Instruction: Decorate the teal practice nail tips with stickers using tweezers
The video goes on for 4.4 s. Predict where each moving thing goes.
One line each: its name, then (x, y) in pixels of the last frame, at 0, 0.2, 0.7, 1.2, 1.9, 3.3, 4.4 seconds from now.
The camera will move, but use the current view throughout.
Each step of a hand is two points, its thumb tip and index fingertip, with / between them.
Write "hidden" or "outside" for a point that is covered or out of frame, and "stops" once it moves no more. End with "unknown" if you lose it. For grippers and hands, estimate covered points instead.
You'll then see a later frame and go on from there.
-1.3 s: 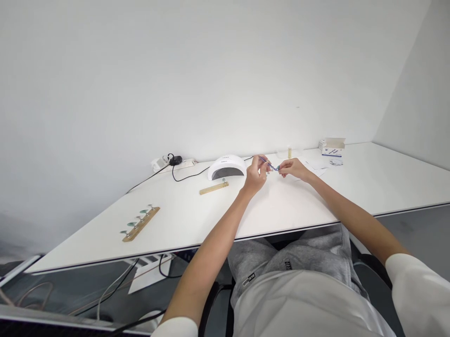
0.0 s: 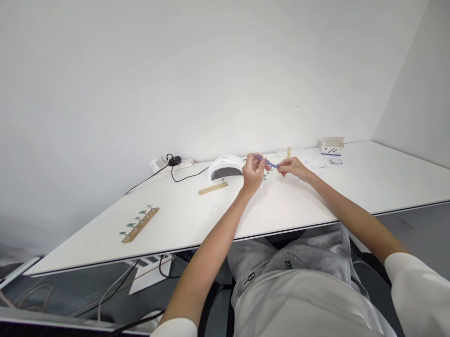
blue-purple tweezers: (266, 162) (267, 162) (266, 162) (267, 163) (266, 162) (266, 163) (257, 160)
teal practice nail tip on a small stand: (278, 167) (277, 167) (278, 168) (278, 166) (278, 167) (277, 168) (272, 194)
right hand: (277, 171)/(279, 170) (276, 171)/(279, 170) (278, 171)/(279, 171) (277, 169)/(280, 169) (277, 170)/(280, 169) (275, 170)/(278, 168) (275, 199)/(271, 195)

